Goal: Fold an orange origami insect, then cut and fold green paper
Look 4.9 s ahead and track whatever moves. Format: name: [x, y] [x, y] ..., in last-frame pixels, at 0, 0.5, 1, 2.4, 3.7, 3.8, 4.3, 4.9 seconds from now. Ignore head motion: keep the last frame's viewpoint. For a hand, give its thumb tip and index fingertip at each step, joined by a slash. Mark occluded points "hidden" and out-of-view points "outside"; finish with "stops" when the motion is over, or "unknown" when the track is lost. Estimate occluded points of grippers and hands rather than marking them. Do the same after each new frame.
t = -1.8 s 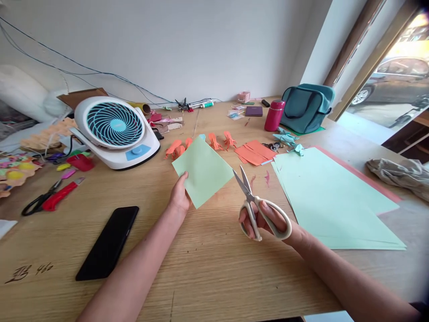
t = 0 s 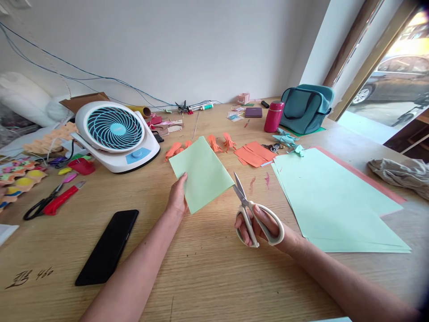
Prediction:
light green paper sheet: [202, 174] [200, 174] [208, 172] [204, 175] [234, 188] [232, 187] [199, 170] [197, 169]
white-handled scissors: [251, 210] [250, 211] [252, 208] [266, 188] [272, 188] [269, 187] [247, 224] [245, 228]
left hand: [187, 173]/[190, 171] [187, 172]/[189, 170] [198, 175]/[196, 172] [196, 176]/[195, 169] [226, 190]/[225, 187] [220, 185]/[221, 183] [192, 170]/[199, 165] [190, 170]/[196, 164]
right hand: [252, 205]/[237, 226] [252, 205]/[238, 228] [253, 203]/[241, 225] [253, 197]/[247, 194] [253, 197]/[258, 196] [252, 198]/[255, 195] [254, 217]/[233, 244] [250, 220]/[229, 253]

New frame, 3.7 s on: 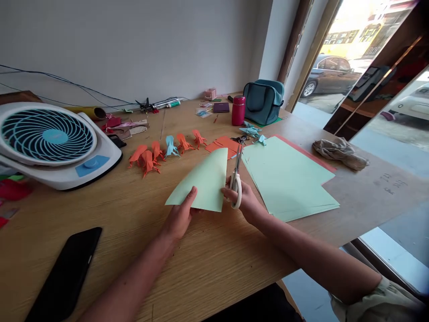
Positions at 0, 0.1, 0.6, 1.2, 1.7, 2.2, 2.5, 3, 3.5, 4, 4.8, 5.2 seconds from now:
light green paper sheet: [203, 183] [201, 183] [165, 171] [162, 170] [162, 170] [168, 174] [170, 176] [171, 175] [170, 173] [174, 173] stops
white-handled scissors: [237, 177] [235, 177] [215, 214] [213, 219] [215, 212] [215, 210] [217, 210] [220, 212] [220, 210] [222, 209] stops
left hand: [195, 187]/[196, 184] [190, 183]/[192, 181] [156, 172]/[165, 166] [152, 173]/[161, 166] [154, 173]/[163, 167] [160, 178]/[169, 171] [164, 180]/[170, 173] [166, 180]/[170, 173] [164, 180]/[168, 171] [169, 180]/[172, 172] [169, 181]/[172, 171] [174, 182]/[177, 173]
right hand: [221, 189]/[226, 187] [220, 189]/[224, 187] [220, 207]/[205, 237] [217, 210]/[202, 246] [219, 203]/[203, 235] [220, 201]/[201, 231] [222, 202]/[205, 230] [228, 200]/[211, 233] [227, 202]/[213, 232] [230, 199]/[213, 226] [228, 200]/[217, 230] [229, 198]/[215, 226]

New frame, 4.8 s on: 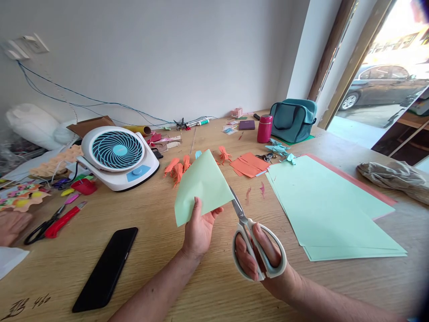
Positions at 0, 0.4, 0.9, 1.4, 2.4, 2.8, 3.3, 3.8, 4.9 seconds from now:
light green paper sheet: [203, 187] [206, 189] [206, 189] [208, 190] [210, 192] [210, 193] [213, 194] [214, 194] [216, 197]
white-handled scissors: [249, 231] [249, 228] [250, 227] [250, 225] [251, 224] [252, 223] [253, 222] [254, 221] [256, 219]
left hand: [199, 195]/[201, 185] [203, 196]/[205, 187] [203, 198]/[207, 190] [207, 199]/[210, 191] [209, 200]/[213, 194] [210, 201]/[215, 195] [213, 203]/[218, 198] [216, 203]/[217, 196] [218, 207]/[221, 202]
right hand: [254, 222]/[242, 252] [256, 220]/[240, 248] [255, 219]/[242, 247] [256, 215]/[243, 243] [258, 216]/[242, 240] [260, 214]/[241, 241] [259, 211]/[240, 237] [262, 211]/[246, 237] [260, 209]/[244, 233]

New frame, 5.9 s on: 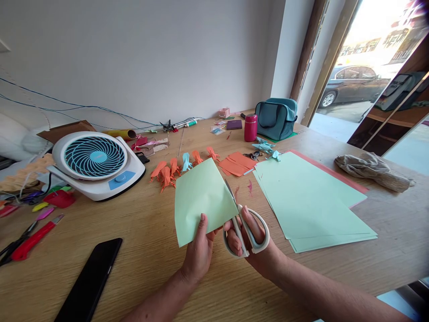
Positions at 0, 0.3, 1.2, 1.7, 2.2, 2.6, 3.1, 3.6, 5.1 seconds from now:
light green paper sheet: [204, 200] [205, 201] [206, 202] [208, 203] [209, 204] [209, 204] [210, 204] hidden [214, 207]
white-handled scissors: [241, 216] [241, 215] [242, 214] [243, 213] [244, 212] [244, 211] [245, 211] [245, 210] [248, 207]
left hand: [206, 211]/[209, 206] [208, 212]/[209, 205] [207, 212]/[208, 205] [209, 215]/[213, 211] [211, 218]/[212, 210] stops
right hand: [245, 206]/[227, 230] [247, 206]/[232, 227] [247, 205]/[233, 227] [248, 204]/[234, 229] [247, 201]/[244, 237] [245, 202]/[245, 241] [246, 202]/[246, 240] [246, 203]/[245, 235] [249, 200]/[246, 232]

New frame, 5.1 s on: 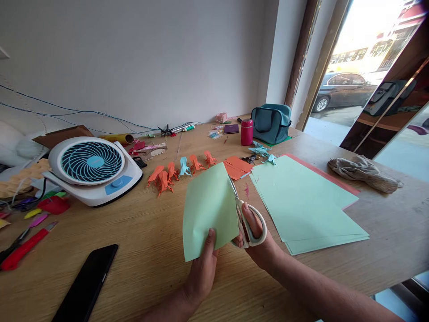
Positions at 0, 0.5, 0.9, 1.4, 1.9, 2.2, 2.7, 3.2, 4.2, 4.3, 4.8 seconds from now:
white-handled scissors: [243, 210] [243, 210] [243, 209] [243, 208] [244, 207] [244, 206] [245, 206] [246, 205] stops
left hand: [212, 228]/[223, 221] [213, 228]/[215, 215] [214, 229]/[220, 216] [214, 230]/[213, 214] [216, 231]/[220, 218] [217, 232]/[217, 216] [218, 232]/[221, 217] [217, 233]/[218, 217] [219, 237]/[215, 218] stops
right hand: [244, 203]/[241, 235] [247, 202]/[238, 229] [247, 202]/[241, 231] [248, 200]/[240, 227] [248, 200]/[243, 230] [250, 199]/[237, 221] [250, 200]/[236, 220] [252, 198]/[238, 220] [253, 197]/[242, 221] [252, 196]/[241, 220] [253, 195]/[238, 216]

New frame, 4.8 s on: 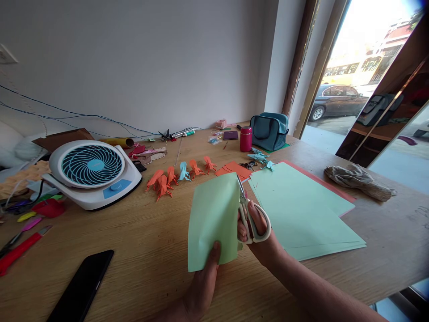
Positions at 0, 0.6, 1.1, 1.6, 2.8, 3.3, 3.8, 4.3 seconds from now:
light green paper sheet: [214, 221] [214, 222] [215, 222] [215, 223] [201, 207] [194, 214] [202, 212] [220, 224]
white-handled scissors: [247, 208] [248, 207] [248, 207] [248, 207] [252, 200] [246, 207] [244, 220] [250, 233]
left hand: [216, 244]/[214, 226] [216, 245]/[214, 227] [217, 246]/[216, 228] [217, 247]/[216, 230] [201, 225]/[204, 217] [194, 216]/[198, 211] [203, 233]/[200, 225] [208, 230]/[206, 216]
right hand: [252, 201]/[238, 221] [252, 201]/[238, 219] [252, 200]/[238, 220] [253, 199]/[239, 218] [256, 193]/[243, 209] [247, 215]/[252, 217] [238, 205]/[236, 215] [237, 207]/[241, 216]

